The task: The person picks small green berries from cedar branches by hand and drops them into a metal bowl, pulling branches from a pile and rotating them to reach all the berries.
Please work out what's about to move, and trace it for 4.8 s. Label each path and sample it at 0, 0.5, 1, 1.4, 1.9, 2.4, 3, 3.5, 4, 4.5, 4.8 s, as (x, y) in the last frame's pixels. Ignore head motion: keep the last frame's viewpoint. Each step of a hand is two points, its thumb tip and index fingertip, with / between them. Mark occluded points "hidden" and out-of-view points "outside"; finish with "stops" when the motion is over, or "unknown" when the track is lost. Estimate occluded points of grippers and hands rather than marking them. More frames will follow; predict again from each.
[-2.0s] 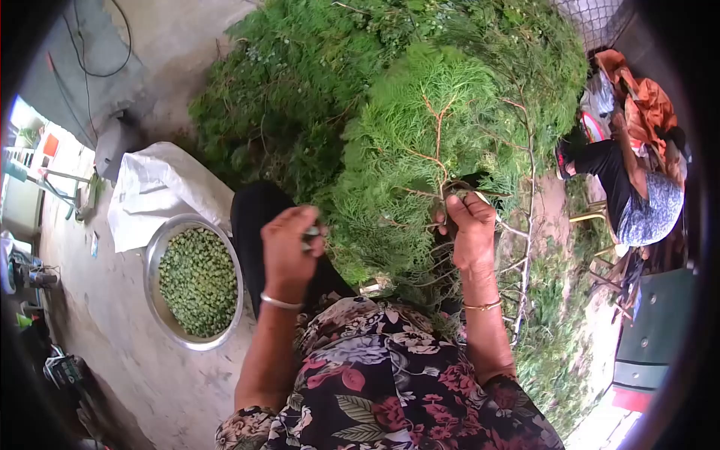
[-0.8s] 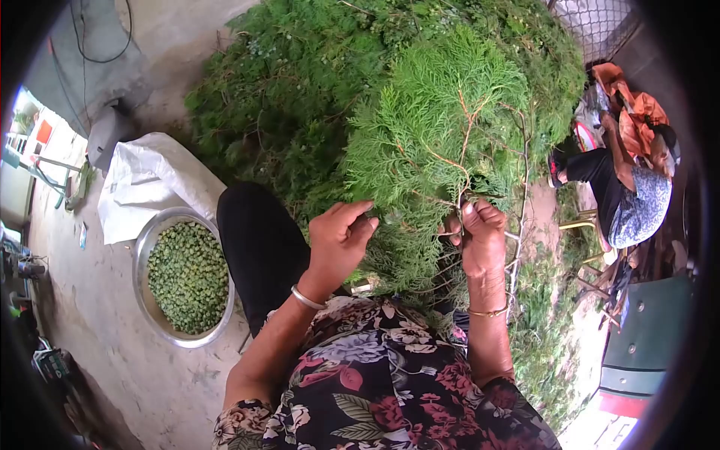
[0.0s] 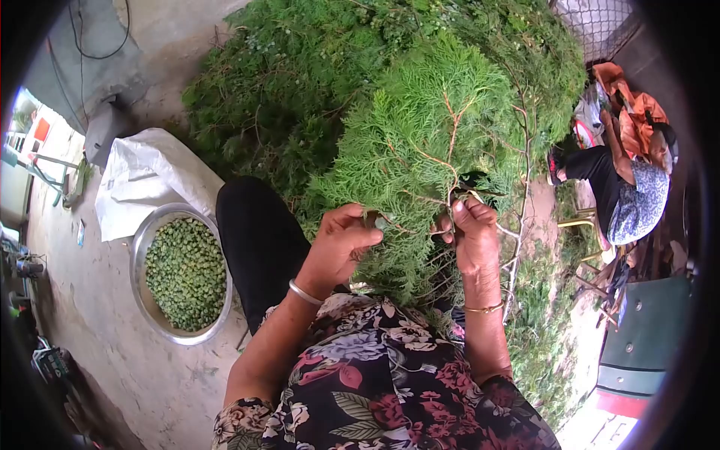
leafy cedar branch: (441, 169) (426, 175) (442, 159) (438, 163) (424, 198) (451, 182) (416, 203) (415, 199) (414, 195) (430, 170) (438, 173)
left hand: (373, 233)/(368, 224) (372, 238)/(351, 241) (339, 232)/(344, 246) (389, 243)/(385, 253) (366, 207)/(364, 214) (339, 207)/(348, 201) (384, 237)/(389, 236) (352, 223)/(363, 225) (332, 241)/(339, 237) (374, 272)/(378, 272) (386, 246)/(395, 247)
right hand: (456, 197)/(453, 209) (438, 202)/(438, 211) (451, 167)/(451, 173) (450, 169)/(445, 173) (436, 251)/(434, 227) (448, 209)/(444, 211) (397, 254)/(400, 235) (414, 231)/(411, 228) (425, 265)/(410, 221) (456, 210)/(454, 186) (474, 215)/(467, 184)

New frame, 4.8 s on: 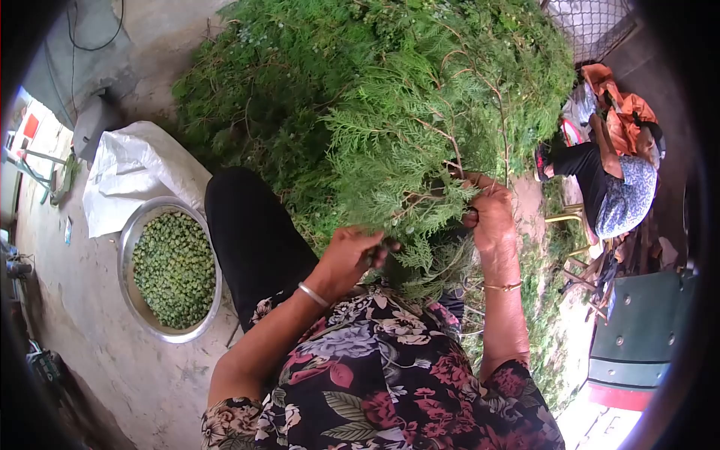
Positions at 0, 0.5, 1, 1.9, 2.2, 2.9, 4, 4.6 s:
leafy cedar branch: (433, 160) (426, 162) (428, 167) (406, 177) (405, 176) (403, 175) (404, 182) (407, 182)
left hand: (382, 232)/(391, 234) (369, 195)/(386, 198) (411, 217)/(415, 195) (377, 214)/(373, 204) (367, 213)/(365, 209) (350, 219)/(351, 212) (352, 237)/(350, 239) (402, 244)/(392, 233)
right hand: (469, 201)/(462, 171) (439, 198)/(438, 191) (424, 217)/(426, 190) (395, 226)/(405, 228) (402, 227)/(406, 219) (414, 225)/(414, 219) (407, 229)/(402, 218) (410, 237)/(408, 224)

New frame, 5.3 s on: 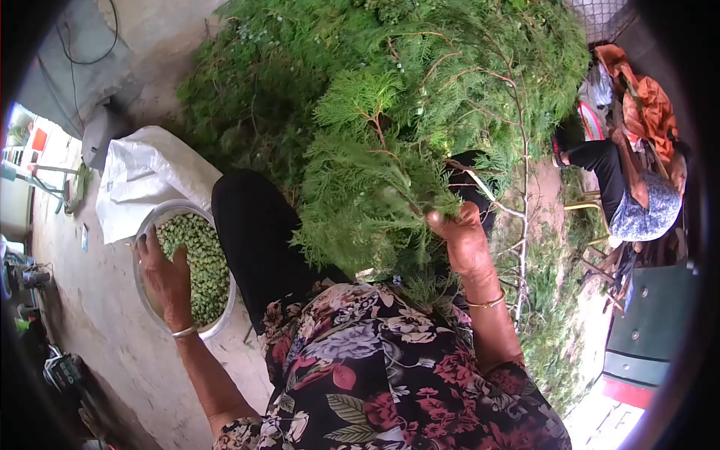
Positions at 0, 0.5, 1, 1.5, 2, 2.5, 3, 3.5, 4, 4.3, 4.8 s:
leafy cedar branch: (414, 174) (410, 176) (407, 177) (417, 181) (444, 157) (450, 157) (432, 189) (438, 189) (433, 192) stops
left hand: (172, 249)/(154, 227) (377, 225)/(376, 218) (321, 203)/(328, 200) (342, 189)/(346, 191) (410, 264)/(405, 266) (423, 264)/(425, 251) (384, 270)/(402, 255) (398, 260)/(411, 233) (419, 236)/(418, 236) (424, 249)/(414, 243) (330, 191)/(335, 185)
right hand: (428, 213)/(426, 217) (415, 236)/(412, 219) (408, 242)/(409, 220) (417, 229)/(417, 216) (458, 161)/(460, 180) (443, 171)/(448, 186) (435, 283)/(434, 223) (445, 256)/(433, 219) (446, 256)/(431, 222) (449, 253)/(433, 222) (457, 259)/(443, 237)

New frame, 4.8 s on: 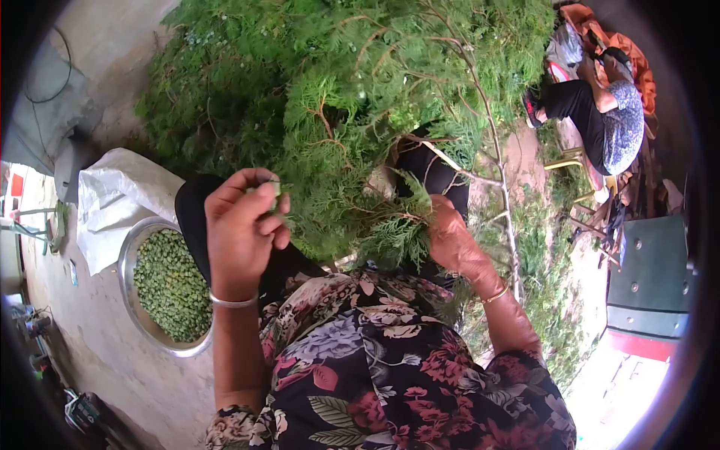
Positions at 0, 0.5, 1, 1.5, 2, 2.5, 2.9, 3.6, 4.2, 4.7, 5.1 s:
leafy cedar branch: (394, 174) (391, 170) (384, 171) (378, 140) (384, 138) (426, 134) (412, 131) (404, 160) (390, 161) (382, 159) (384, 165)
left hand: (269, 187)/(276, 179) (393, 236)/(384, 237) (378, 244)/(371, 246) (138, 259)/(143, 251) (140, 262)/(124, 261) (371, 228)/(368, 220) (391, 229)/(396, 209) (374, 208)/(391, 224) (250, 188)/(286, 184) (345, 257)/(351, 247) (340, 252)/(341, 245)
right hand: (432, 236)/(412, 215) (418, 229)/(402, 216) (423, 228)/(402, 211) (437, 214)/(460, 203) (471, 181)/(478, 186) (493, 170)/(495, 170) (455, 190)/(469, 203) (402, 224)/(425, 212) (413, 219)/(414, 230) (420, 220)/(424, 209) (425, 227)/(426, 215)

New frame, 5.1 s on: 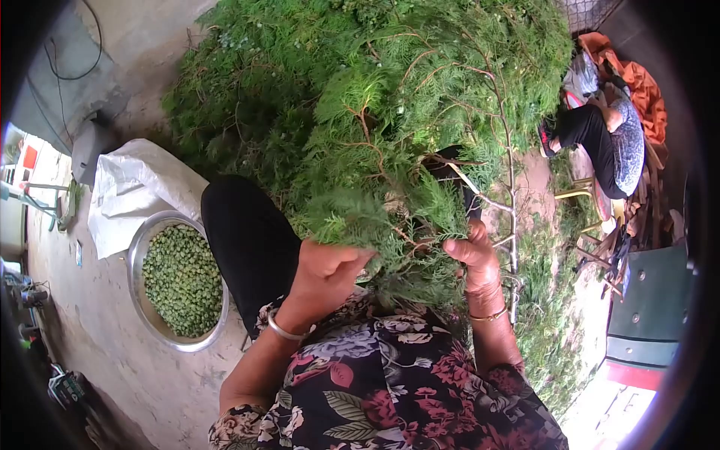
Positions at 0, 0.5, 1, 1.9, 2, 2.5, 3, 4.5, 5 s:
leafy cedar branch: (411, 182) (412, 188) (411, 191) (407, 193) (409, 190) (403, 194) (402, 186) (455, 166) (464, 193)
left hand: (364, 259)/(366, 252) (382, 278)/(395, 256) (383, 272)/(388, 251) (338, 267)/(331, 274) (352, 268)/(344, 274) (364, 277)/(370, 246) (161, 255)/(168, 253) (358, 254)/(358, 242) (435, 280)/(453, 262)
right hand: (443, 242)/(444, 231) (435, 242)/(454, 230) (419, 242)/(423, 239) (431, 253)/(430, 243) (443, 249)/(454, 230) (425, 259)/(424, 245) (441, 240)/(449, 231) (518, 226)/(511, 203) (468, 290)/(457, 266)

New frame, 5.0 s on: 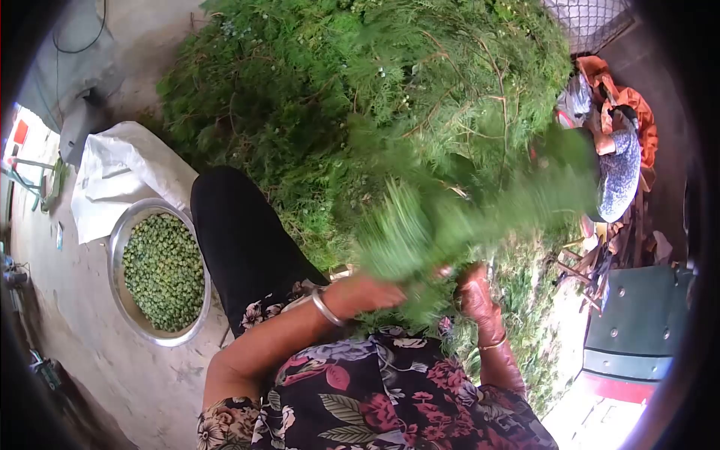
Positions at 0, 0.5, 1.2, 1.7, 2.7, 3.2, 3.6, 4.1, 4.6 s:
leafy cedar branch: (461, 202) (450, 183) (435, 176) (444, 165) (433, 167) (426, 167) (426, 168) (424, 169) (413, 164)
left hand: (435, 285)/(451, 268) (453, 304)/(488, 282) (438, 336)/(487, 300) (455, 301)/(480, 274) (408, 269)/(421, 242) (402, 265)/(407, 249) (413, 252)/(414, 251) (231, 236)/(239, 232) (317, 263)/(325, 243)
right hand: (456, 297)/(447, 273) (493, 348)/(495, 332) (430, 207)/(422, 184) (459, 193)/(442, 176) (459, 209)/(454, 189) (461, 202)/(456, 181) (447, 182)/(450, 167) (452, 200)/(452, 178) (438, 177)/(443, 155)

